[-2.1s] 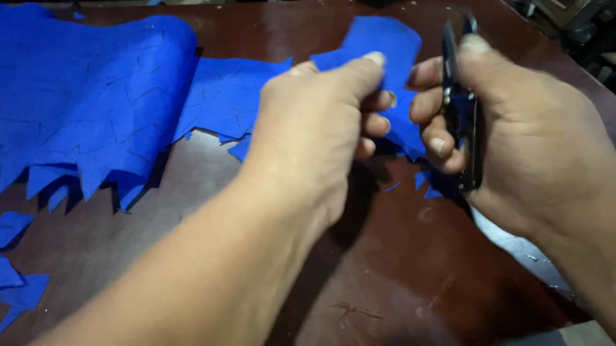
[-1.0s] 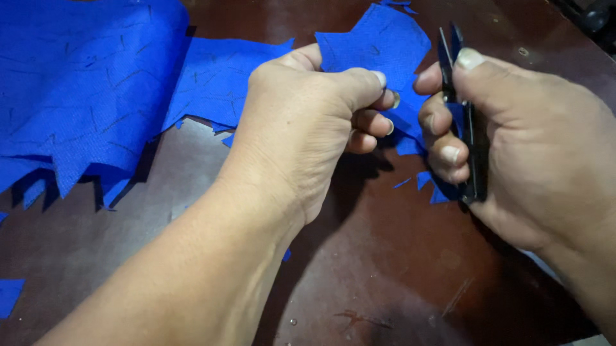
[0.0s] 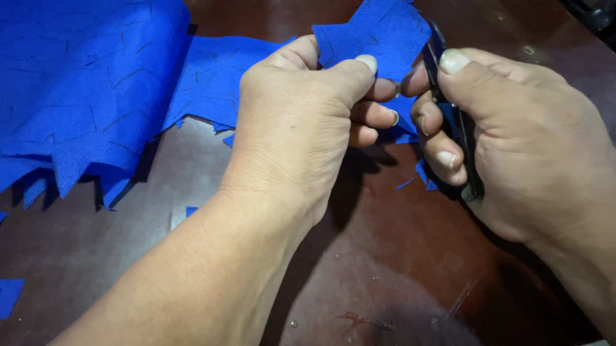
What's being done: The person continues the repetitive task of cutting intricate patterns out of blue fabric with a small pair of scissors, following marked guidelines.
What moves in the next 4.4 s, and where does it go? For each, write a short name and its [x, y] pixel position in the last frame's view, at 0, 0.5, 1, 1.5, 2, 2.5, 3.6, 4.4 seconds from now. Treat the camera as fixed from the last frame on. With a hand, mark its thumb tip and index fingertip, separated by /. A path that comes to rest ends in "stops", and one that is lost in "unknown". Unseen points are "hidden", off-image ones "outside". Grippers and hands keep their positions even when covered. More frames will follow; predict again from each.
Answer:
small black scissors: [454, 113] [454, 116] [455, 116] [456, 116] [454, 119] [451, 122] [477, 87] [433, 130]
small blue fabric piece: [377, 38] [382, 41] [384, 44] [387, 45] [386, 51] [378, 46] [404, 66] [356, 49]
left hand: [372, 60]/[370, 61] [372, 66]/[371, 68] [379, 68]/[377, 69] [384, 71]/[367, 76] [368, 90]/[380, 82] [362, 79]/[368, 75] [436, 80]/[398, 67] [341, 44]/[338, 55]
right hand: [445, 59]/[408, 85] [444, 58]/[413, 84] [444, 57]/[420, 86] [445, 56]/[435, 99] [437, 61]/[425, 102] [434, 65]/[409, 98] [422, 90]/[460, 71] [414, 83]/[374, 110]

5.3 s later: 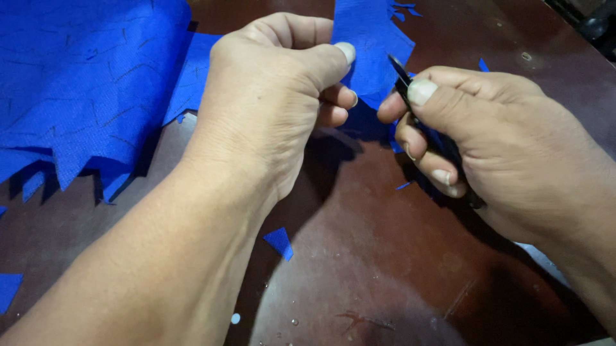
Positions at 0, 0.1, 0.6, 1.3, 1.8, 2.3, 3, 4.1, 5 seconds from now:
small black scissors: [435, 135] [435, 135] [434, 139] [476, 99] [457, 117] [461, 107] [418, 125] [418, 139] [439, 133]
small blue fabric piece: [372, 48] [375, 51] [380, 57] [415, 76] [387, 70] [374, 51] [383, 34] [393, 55] [390, 40]
left hand: [354, 47]/[347, 39] [359, 50]/[356, 43] [362, 55]/[355, 47] [384, 83]/[378, 80] [353, 72]/[355, 74] [344, 64]/[346, 59] [353, 60]/[361, 56] [348, 80]/[366, 62] [371, 65]/[361, 59]
right hand: [411, 82]/[383, 114] [412, 79]/[384, 115] [409, 83]/[384, 118] [423, 84]/[435, 82] [457, 62]/[428, 127] [474, 54]/[421, 69] [403, 79]/[374, 118] [400, 95]/[381, 122] [420, 75]/[402, 123]

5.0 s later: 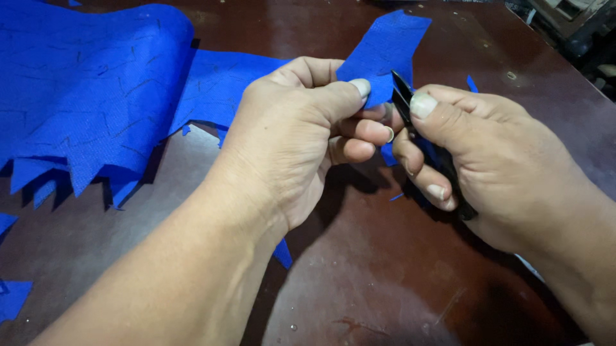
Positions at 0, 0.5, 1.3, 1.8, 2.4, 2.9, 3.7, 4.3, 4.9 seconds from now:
small blue fabric piece: [383, 63] [389, 64] [388, 81] [378, 64] [386, 57] [392, 62] [397, 55] [400, 54] [390, 60]
left hand: [366, 85]/[357, 80] [373, 88]/[366, 82] [374, 93]/[371, 86] [377, 76]/[363, 84] [377, 76]/[357, 80] [384, 82]/[366, 82] [405, 70]/[383, 90] [403, 73]/[381, 95] [388, 73]/[372, 95]
right hand: [411, 96]/[395, 138] [402, 103]/[381, 135] [406, 102]/[395, 147] [410, 98]/[400, 144] [408, 98]/[395, 139] [407, 96]/[392, 132] [412, 91]/[413, 130] [412, 89]/[413, 134] [414, 90]/[397, 123]

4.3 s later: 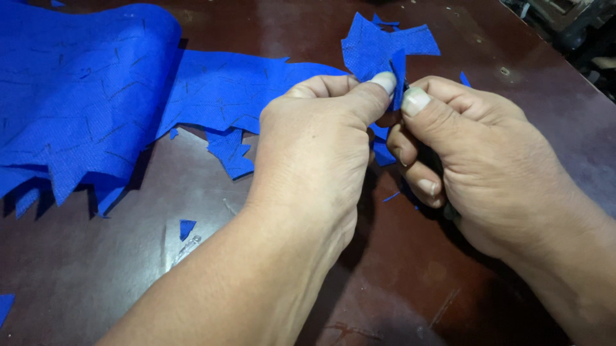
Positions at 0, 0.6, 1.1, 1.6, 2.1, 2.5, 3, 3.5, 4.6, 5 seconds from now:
small black scissors: [427, 156] [428, 156] [415, 151] [407, 151] [417, 152] [422, 148] [422, 149] [421, 149] [420, 153] [421, 155]
small blue fabric piece: [387, 54] [377, 61] [360, 78] [359, 77] [374, 80] [382, 75] [383, 79] [386, 76] [393, 89] [393, 92]
left hand: [391, 73]/[369, 96] [376, 73]/[359, 97] [344, 71]/[349, 85] [342, 64]/[346, 82] [346, 54]/[339, 87] [360, 80]/[345, 88] [367, 95]/[355, 88] [370, 76]/[356, 85] [376, 81]/[368, 105] [385, 82]/[375, 114]
right hand: [401, 89]/[403, 135] [403, 91]/[386, 124] [399, 98]/[367, 134] [386, 100]/[365, 144] [391, 99]/[388, 141] [397, 93]/[387, 135] [403, 96]/[399, 138] [398, 96]/[392, 135] [396, 101]/[403, 140] [395, 98]/[405, 147]

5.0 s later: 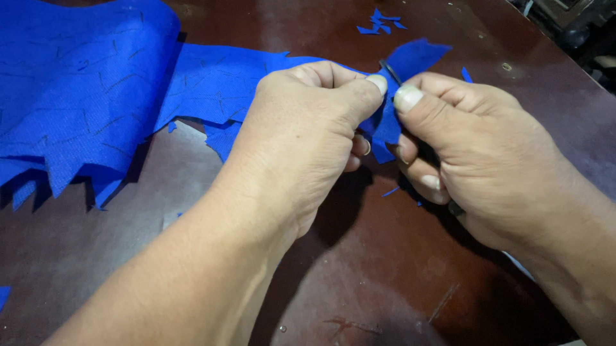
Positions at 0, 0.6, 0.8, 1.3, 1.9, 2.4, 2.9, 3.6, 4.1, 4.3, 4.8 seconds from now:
small black scissors: [422, 148] [438, 128] [439, 109] [465, 116] [443, 106] [447, 111] [489, 77] [446, 117] [453, 95] [459, 103] [449, 139]
small blue fabric piece: [395, 83] [362, 106] [378, 129] [385, 85] [377, 78] [364, 78] [376, 92] [388, 107] [386, 133] [389, 81] [372, 83]
left hand: [386, 73]/[375, 105] [333, 100]/[359, 32] [364, 116]/[379, 19] [356, 92]/[356, 76] [348, 88]/[351, 68] [343, 94]/[329, 52] [355, 112]/[348, 59] [375, 93]/[371, 105] [389, 105]/[377, 120] [413, 91]/[387, 108] [364, 72]/[352, 93]
right hand: [396, 90]/[406, 139] [435, 70]/[394, 92] [391, 113]/[395, 89] [465, 59]/[436, 71] [431, 114]/[413, 95] [440, 122]/[415, 94] [483, 85]/[464, 63] [393, 102]/[397, 107] [389, 105]/[397, 102] [401, 93]/[412, 84] [423, 77]/[397, 101]

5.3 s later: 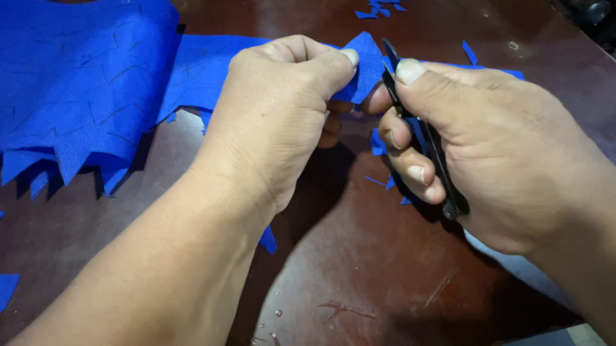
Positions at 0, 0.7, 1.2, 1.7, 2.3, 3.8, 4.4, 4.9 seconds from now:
small blue fabric piece: [362, 69] [366, 74] [374, 80] [377, 86] [381, 88] [369, 78] [376, 88] [375, 86]
left hand: [353, 56]/[347, 78] [361, 59]/[349, 81] [360, 71]/[353, 91] [369, 69]/[352, 93] [372, 72]/[355, 97] [357, 61]/[350, 81] [363, 69]/[351, 93] [355, 71]/[349, 94]
right hand: [398, 65]/[374, 109] [389, 86]/[380, 114] [391, 82]/[381, 117] [394, 80]/[401, 127] [397, 81]/[406, 121] [408, 74]/[385, 125] [405, 76]/[392, 136] [408, 75]/[392, 126]

